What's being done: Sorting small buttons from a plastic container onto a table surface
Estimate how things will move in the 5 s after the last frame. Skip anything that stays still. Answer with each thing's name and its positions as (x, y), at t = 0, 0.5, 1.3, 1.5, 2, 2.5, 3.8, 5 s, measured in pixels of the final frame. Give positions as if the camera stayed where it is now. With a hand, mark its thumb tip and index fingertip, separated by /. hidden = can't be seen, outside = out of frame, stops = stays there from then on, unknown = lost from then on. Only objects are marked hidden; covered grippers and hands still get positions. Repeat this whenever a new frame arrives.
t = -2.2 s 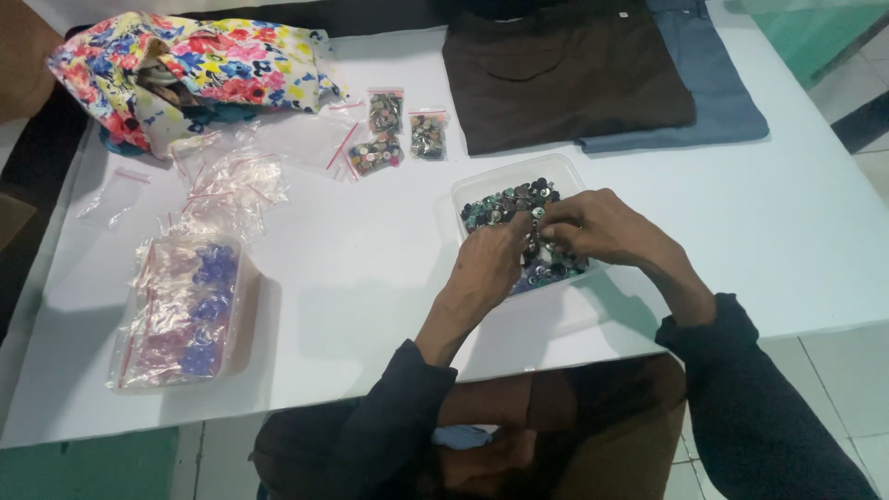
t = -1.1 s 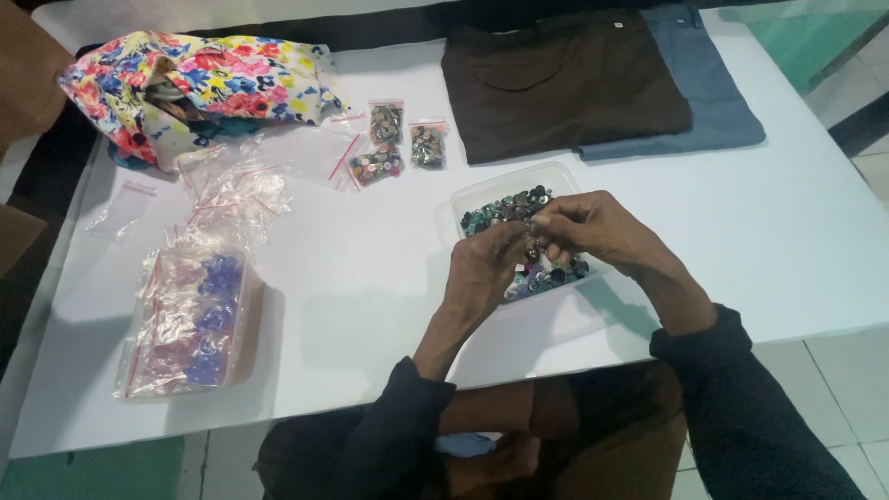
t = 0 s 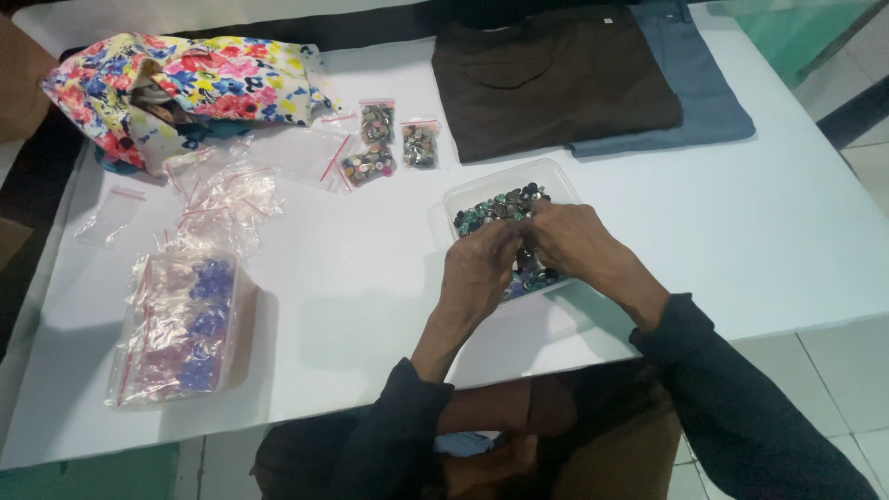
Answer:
left hand: (517, 239)/(525, 229) (524, 243)/(527, 228) (523, 245)/(524, 234) (514, 237)/(513, 228) (382, 299)/(388, 291) (377, 303)/(376, 283) (407, 294)/(403, 279) (507, 263)/(519, 235)
right hand: (534, 243)/(536, 223) (535, 232)/(521, 234) (533, 232)/(521, 241) (521, 231)/(511, 229) (392, 295)/(391, 288) (390, 297)/(394, 280) (441, 304)/(439, 292) (549, 221)/(537, 213)

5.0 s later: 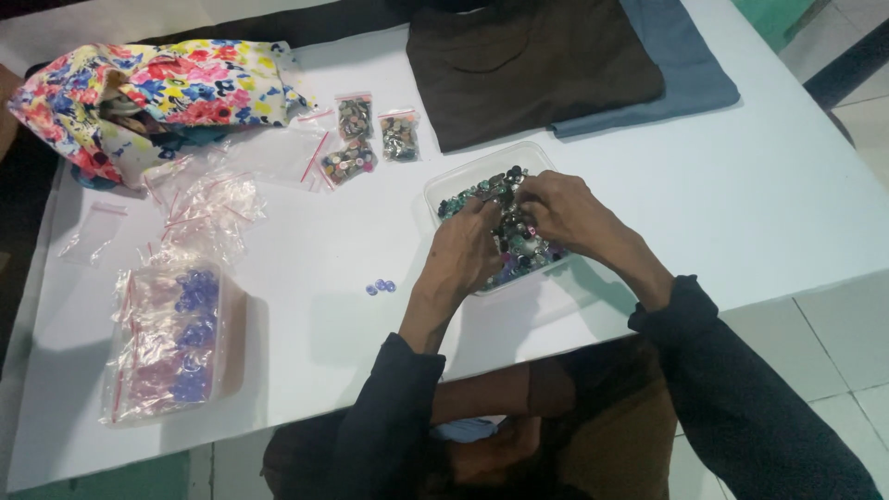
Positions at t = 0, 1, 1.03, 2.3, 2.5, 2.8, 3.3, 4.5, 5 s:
left hand: (487, 251)/(498, 222) (468, 205)/(479, 177) (469, 204)/(479, 178) (507, 234)/(499, 209) (495, 233)/(496, 207) (497, 229)/(496, 215) (493, 216)/(495, 199) (499, 223)/(497, 210) (487, 209)/(493, 200)
right hand: (527, 206)/(515, 198) (535, 220)/(520, 220) (534, 222)/(522, 221) (505, 213)/(496, 201) (508, 217)/(495, 200) (508, 220)/(493, 201) (510, 201)/(500, 187) (503, 213)/(497, 217) (507, 266)/(505, 259)

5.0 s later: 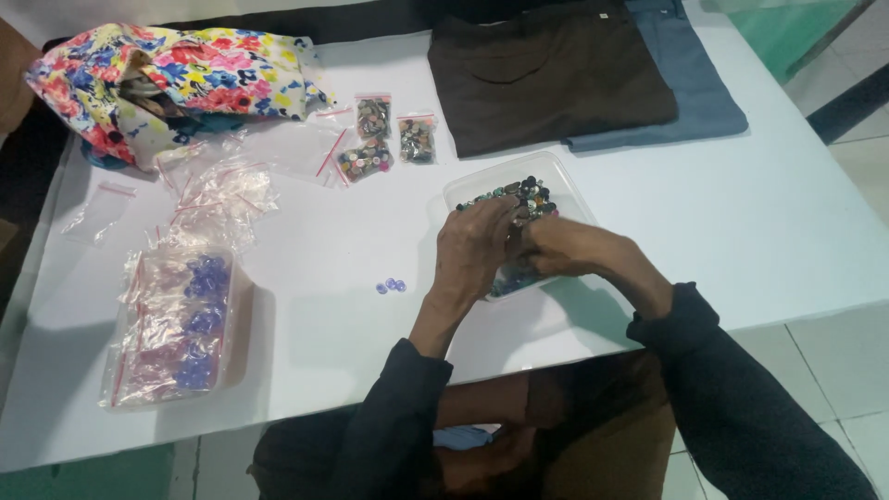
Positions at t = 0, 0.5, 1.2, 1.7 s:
right hand: (523, 271)/(520, 266) (529, 255)/(523, 253) (532, 239)/(520, 237) (556, 231)/(534, 218)

